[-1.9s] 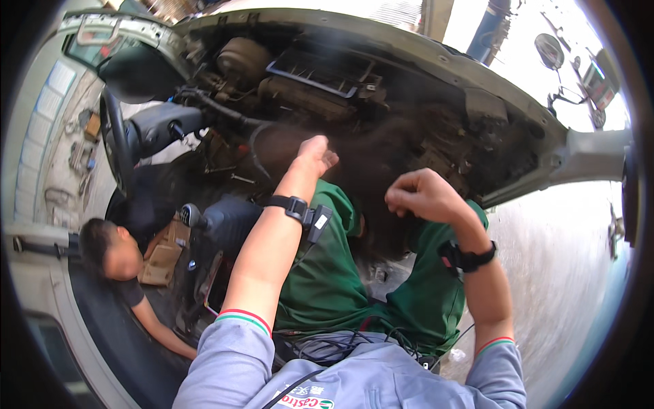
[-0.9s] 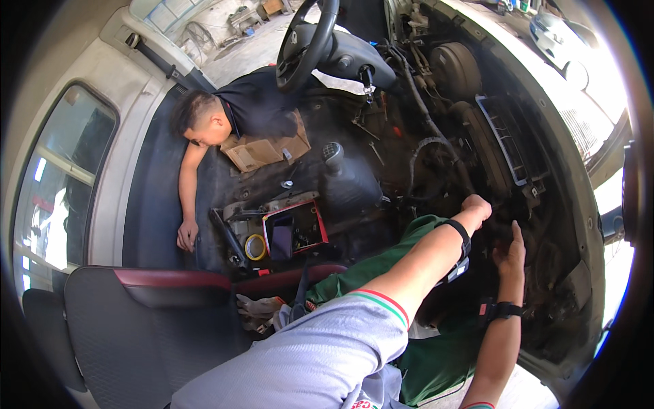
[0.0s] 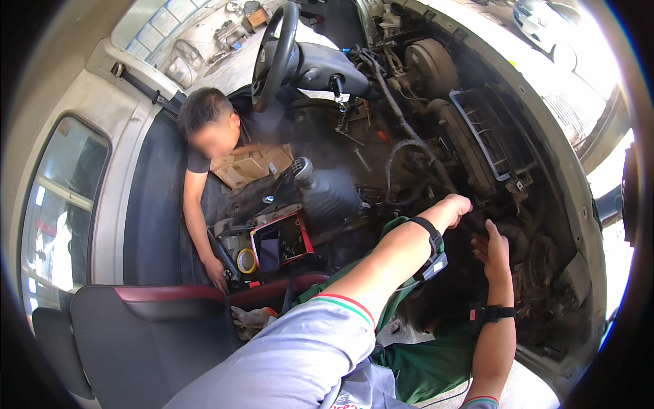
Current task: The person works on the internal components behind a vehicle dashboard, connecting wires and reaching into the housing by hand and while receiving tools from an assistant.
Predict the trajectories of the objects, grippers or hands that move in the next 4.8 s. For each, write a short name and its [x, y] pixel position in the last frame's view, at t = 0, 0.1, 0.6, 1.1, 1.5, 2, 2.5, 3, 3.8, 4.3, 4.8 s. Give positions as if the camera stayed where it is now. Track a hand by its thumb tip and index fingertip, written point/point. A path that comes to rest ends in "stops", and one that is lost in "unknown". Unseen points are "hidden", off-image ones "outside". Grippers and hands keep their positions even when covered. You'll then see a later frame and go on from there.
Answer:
left hand: [471, 207]/[466, 210] [450, 195]/[446, 198] [450, 199]/[450, 206] [452, 211]/[449, 215] [453, 214]/[450, 218] [445, 205]/[439, 210] [441, 205]/[436, 210] [443, 202]/[439, 207] stops
right hand: [488, 223]/[483, 231] [466, 219]/[464, 234] [459, 224]/[477, 211] [452, 221]/[463, 216] [459, 217]/[464, 214] [449, 213]/[448, 218] [443, 213]/[443, 216] [445, 212]/[444, 216] [446, 213]/[446, 216] [446, 211]/[445, 214] [446, 206]/[446, 210]

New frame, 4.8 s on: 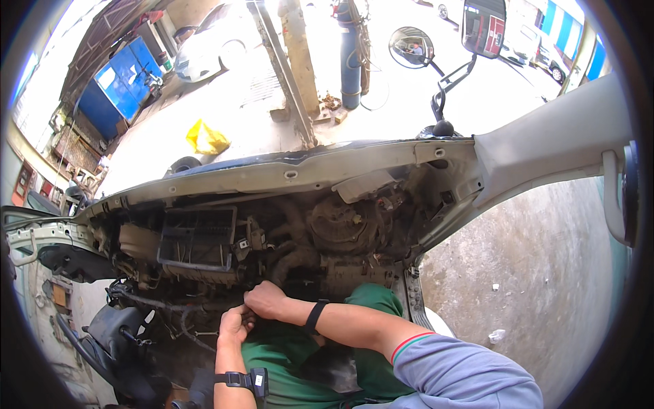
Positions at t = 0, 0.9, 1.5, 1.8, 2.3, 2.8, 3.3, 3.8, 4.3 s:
left hand: [248, 304]/[249, 309] [257, 297]/[259, 302] [246, 298]/[254, 309] [253, 294]/[248, 289] [273, 302]/[265, 287] [271, 301]/[264, 285] [274, 297]/[266, 285] [275, 292]/[268, 286] [275, 292]/[272, 289]
right hand: [253, 305]/[257, 303] [265, 298]/[269, 293] [276, 291]/[264, 277] [295, 287]/[295, 283] [281, 295]/[282, 297] [273, 299]/[283, 301] [281, 301]/[290, 303] [281, 301]/[285, 299] [282, 302]/[285, 296]

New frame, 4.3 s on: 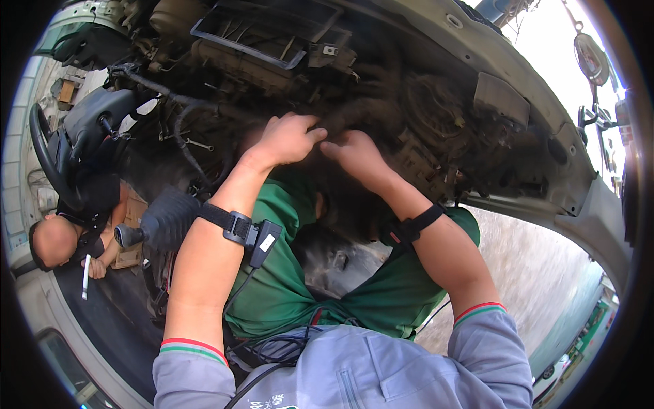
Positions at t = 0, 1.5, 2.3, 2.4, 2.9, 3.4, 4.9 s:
left hand: [322, 132]/[316, 126] [326, 133]/[316, 135] [340, 130]/[330, 131] [340, 131]/[329, 132] [339, 132]/[330, 132] [341, 129]/[331, 126] [336, 115]/[329, 116]
right hand: [323, 148]/[326, 143] [325, 151]/[330, 143] [338, 141]/[340, 142] [339, 141]/[341, 143] [338, 144]/[342, 147] [336, 139]/[340, 144] [339, 132]/[344, 145]

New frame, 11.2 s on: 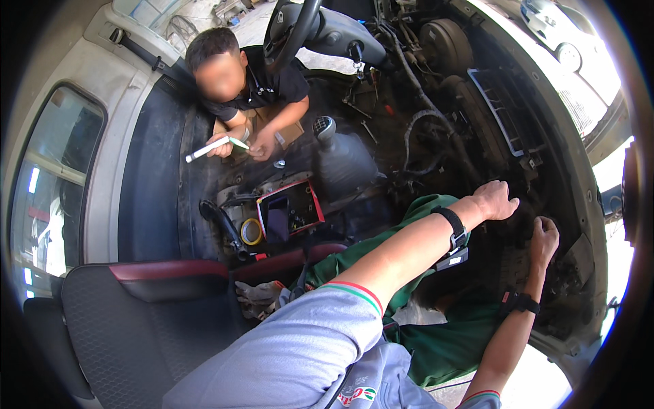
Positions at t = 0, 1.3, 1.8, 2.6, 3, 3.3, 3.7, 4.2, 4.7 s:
left hand: [516, 201]/[503, 195] [517, 202]/[503, 197] [516, 202]/[503, 196] [516, 202]/[502, 196] [516, 202]/[502, 197] [517, 203]/[503, 197] [512, 200]/[499, 196] [496, 194]/[489, 188] [488, 197]/[486, 186]

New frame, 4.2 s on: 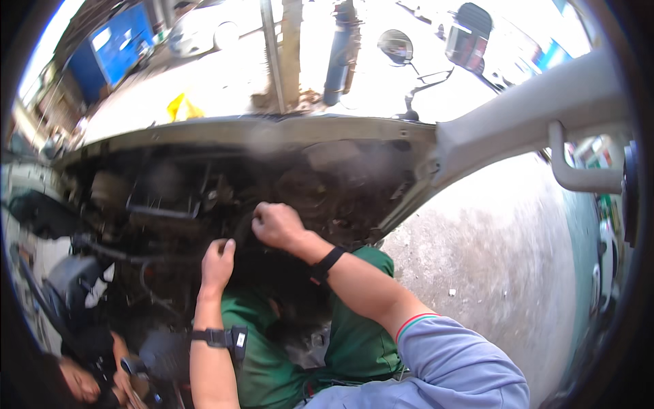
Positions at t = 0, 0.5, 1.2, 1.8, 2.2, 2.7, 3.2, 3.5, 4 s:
left hand: [231, 243]/[227, 243] [234, 249]/[226, 244] [254, 243]/[251, 238] [248, 245]/[241, 237] [252, 240]/[244, 236] [185, 291]/[195, 291] [146, 398]/[156, 398] [145, 394]/[150, 392] [144, 405]/[149, 404]
right hand: [259, 219]/[260, 219] [258, 230]/[255, 221] [287, 213]/[282, 195] [276, 217]/[262, 199] [279, 214]/[265, 196] [286, 202]/[280, 188] [304, 199]/[298, 200] [298, 231]/[293, 231] [292, 243]/[288, 242]

